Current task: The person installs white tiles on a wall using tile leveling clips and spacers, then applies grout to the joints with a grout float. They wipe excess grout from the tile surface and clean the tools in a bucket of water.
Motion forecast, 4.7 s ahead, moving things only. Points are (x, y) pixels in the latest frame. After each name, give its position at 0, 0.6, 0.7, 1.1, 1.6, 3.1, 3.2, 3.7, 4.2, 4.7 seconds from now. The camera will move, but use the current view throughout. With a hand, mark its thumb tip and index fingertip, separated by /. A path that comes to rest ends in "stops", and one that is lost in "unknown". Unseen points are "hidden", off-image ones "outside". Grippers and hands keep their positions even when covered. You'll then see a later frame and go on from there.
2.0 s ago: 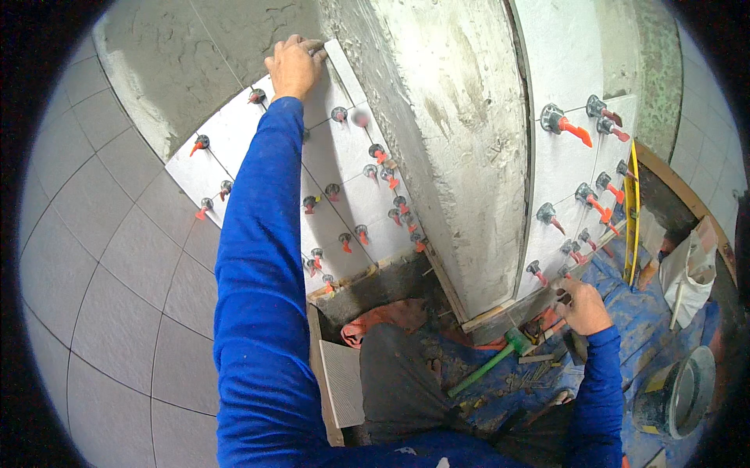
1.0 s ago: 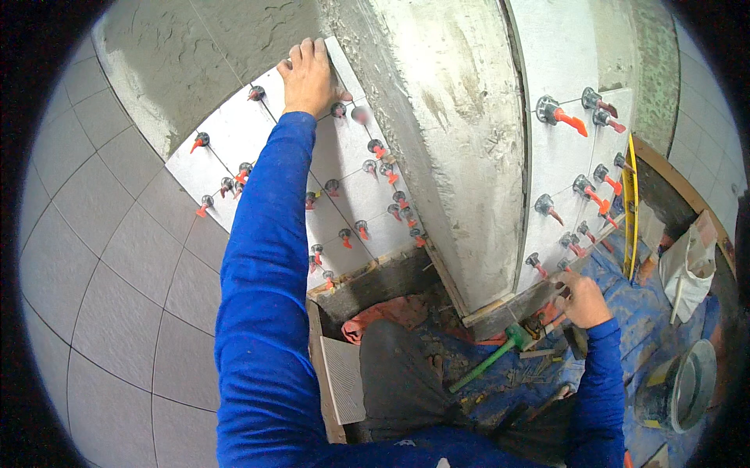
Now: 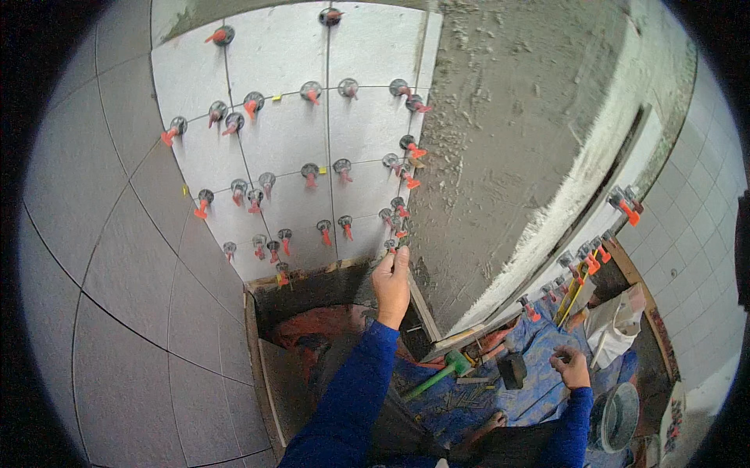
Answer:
left hand: (400, 252)/(402, 267) (421, 266)/(416, 265) (424, 266)/(421, 269) (425, 263)/(428, 275) (425, 265)/(427, 277) (423, 272)/(429, 275) (416, 266)/(429, 266) (418, 263)/(426, 260) (383, 262)/(385, 267) (392, 222)/(398, 214)
right hand: (552, 361)/(556, 352) (508, 374)/(510, 358) (508, 373)/(510, 357) (510, 371)/(512, 354) (510, 374)/(513, 357) (515, 377)/(518, 362) (511, 373)/(515, 359) (514, 370)/(519, 366) (519, 362)/(525, 357) (535, 349)/(541, 343)

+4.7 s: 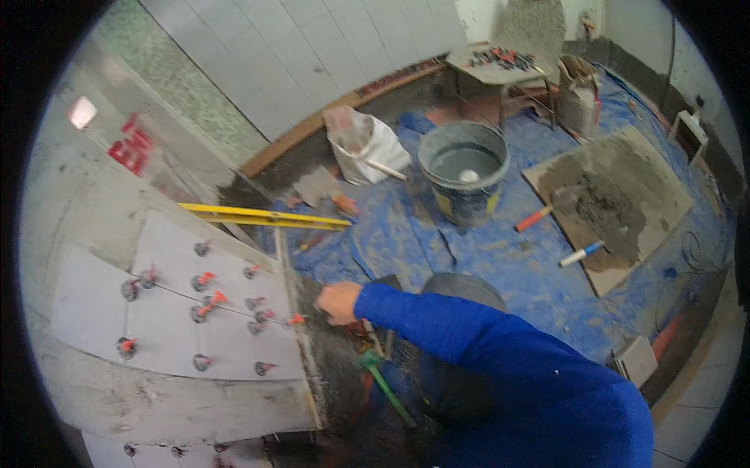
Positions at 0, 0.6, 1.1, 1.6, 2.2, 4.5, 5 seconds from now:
left hand: outside/(212, 455) (170, 416)/(151, 443) (182, 427)/(161, 445) outside outside (452, 182)/(459, 182) (442, 179)/(451, 178)
right hand: (335, 320)/(331, 308) (331, 273)/(329, 259) (347, 244)/(349, 238) (322, 199)/(320, 195) (288, 182)/(286, 176) (465, 180)/(472, 184) (466, 176)/(473, 176)

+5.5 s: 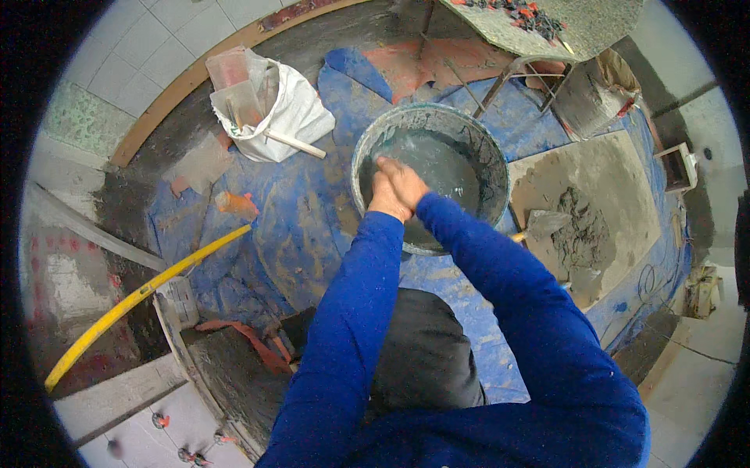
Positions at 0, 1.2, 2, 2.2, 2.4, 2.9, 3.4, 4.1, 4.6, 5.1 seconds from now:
left hand: (380, 163)/(403, 161) (406, 164)/(419, 164) (427, 150)/(433, 158) (428, 163)/(425, 161) (421, 166)/(422, 162) (379, 214)/(373, 206) (415, 188)/(411, 186) (444, 163)/(440, 165) (394, 195)/(384, 190) (419, 188)/(416, 188)
right hand: (380, 160)/(376, 153) (398, 180)/(400, 163) (415, 196)/(415, 173) (435, 222)/(420, 195) (440, 227)/(435, 193) (422, 189)/(418, 174) (389, 218)/(384, 213) (428, 178)/(427, 165) (414, 191)/(415, 190) (435, 192)/(432, 185)

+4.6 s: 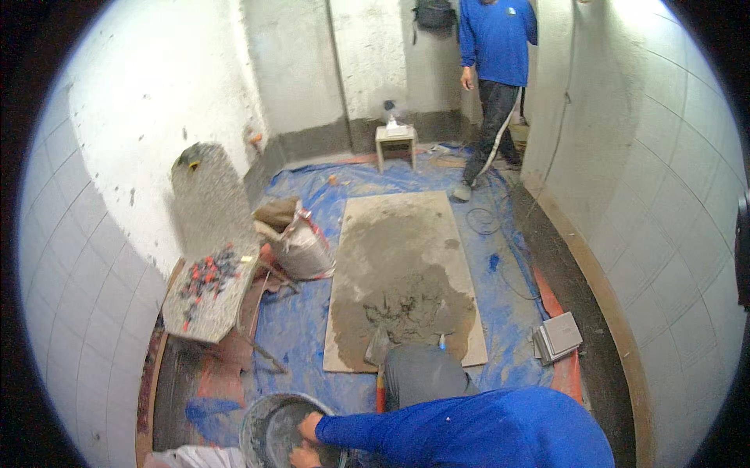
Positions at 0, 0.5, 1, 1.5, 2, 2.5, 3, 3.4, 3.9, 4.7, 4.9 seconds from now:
yellow spirit level: hidden hidden hidden hidden hidden outside (66, 372) (142, 277) (236, 210) hidden hidden
orange-handled trowel: (380, 367) (380, 367) (380, 367) (380, 367) (380, 367) (380, 367) (380, 367) (380, 367) (380, 367) (377, 366) (363, 344)
blue-and-white-handled trowel: (442, 338) (442, 338) (442, 338) (442, 338) (442, 338) (442, 338) (442, 338) (442, 338) (441, 347) (453, 326) (435, 307)
left hand: (308, 446)/(302, 449) (306, 433)/(307, 433) (313, 433)/(313, 437) (268, 458)/(259, 458) unknown
right hand: (308, 436)/(309, 433) (311, 428)/(307, 425) (314, 418)/(310, 414) (308, 422)/(298, 413) (311, 421)/(305, 415) (307, 426)/(305, 415) (301, 428)/(298, 420) (366, 342)/(364, 339) (439, 365)/(451, 360) (460, 343)/(465, 338) (446, 318)/(444, 320)

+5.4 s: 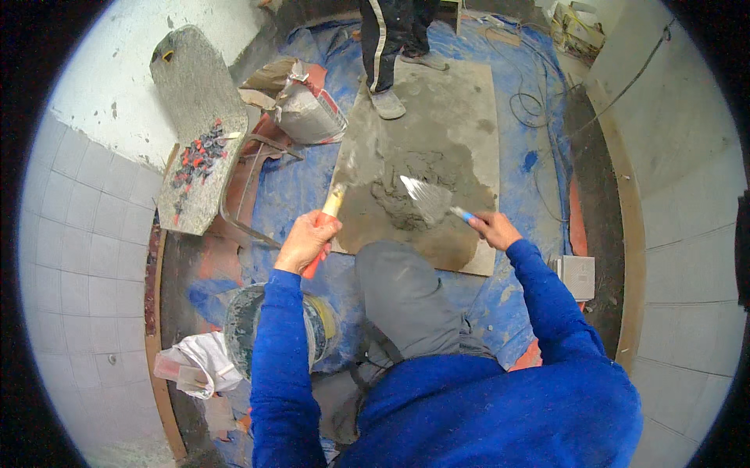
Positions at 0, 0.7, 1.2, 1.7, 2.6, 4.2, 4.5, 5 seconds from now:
orange-handled trowel: (337, 193) (351, 190) (352, 209) (367, 208) (366, 216) (339, 202) (347, 215) (332, 209)
blue-and-white-handled trowel: (455, 211) (414, 225) (430, 207) (413, 216) (416, 211) (438, 210) (434, 192) (446, 222)
left hand: (342, 225)/(336, 228) (348, 228)/(338, 222) (347, 243)/(339, 237) (357, 244)/(348, 234) (347, 238)/(370, 239) (332, 226)/(317, 225) (336, 242)/(321, 235) (330, 233)/(318, 222)
right hand: (468, 220)/(471, 217) (432, 249)/(427, 225) (436, 229)/(436, 207) (427, 232)/(426, 212) (420, 230)/(419, 212) (451, 237)/(448, 212) (442, 214)/(437, 190) (456, 246)/(452, 223)

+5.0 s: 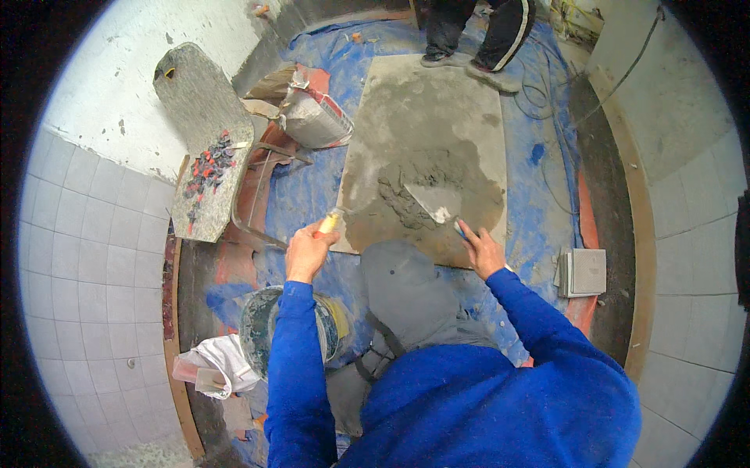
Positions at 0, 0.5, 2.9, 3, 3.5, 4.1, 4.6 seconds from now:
orange-handled trowel: (336, 213) (354, 222) (274, 331) (273, 333) (272, 336) (288, 337) (272, 365)
blue-and-white-handled trowel: (452, 220) (428, 183) (281, 318) (279, 305) (280, 308) (293, 304) (298, 306)
left hand: (336, 236)/(325, 226) (345, 245)/(334, 229) (262, 337)/(258, 335) (264, 336)/(259, 331) (268, 341)/(265, 339) (304, 334)/(307, 335) (268, 343)/(284, 335)
right hand: (463, 243)/(458, 220) (432, 201)/(432, 185) (286, 319)/(281, 311) (289, 307)/(280, 293) (304, 301)/(288, 290) (319, 316)/(316, 304) (283, 352)/(288, 349)

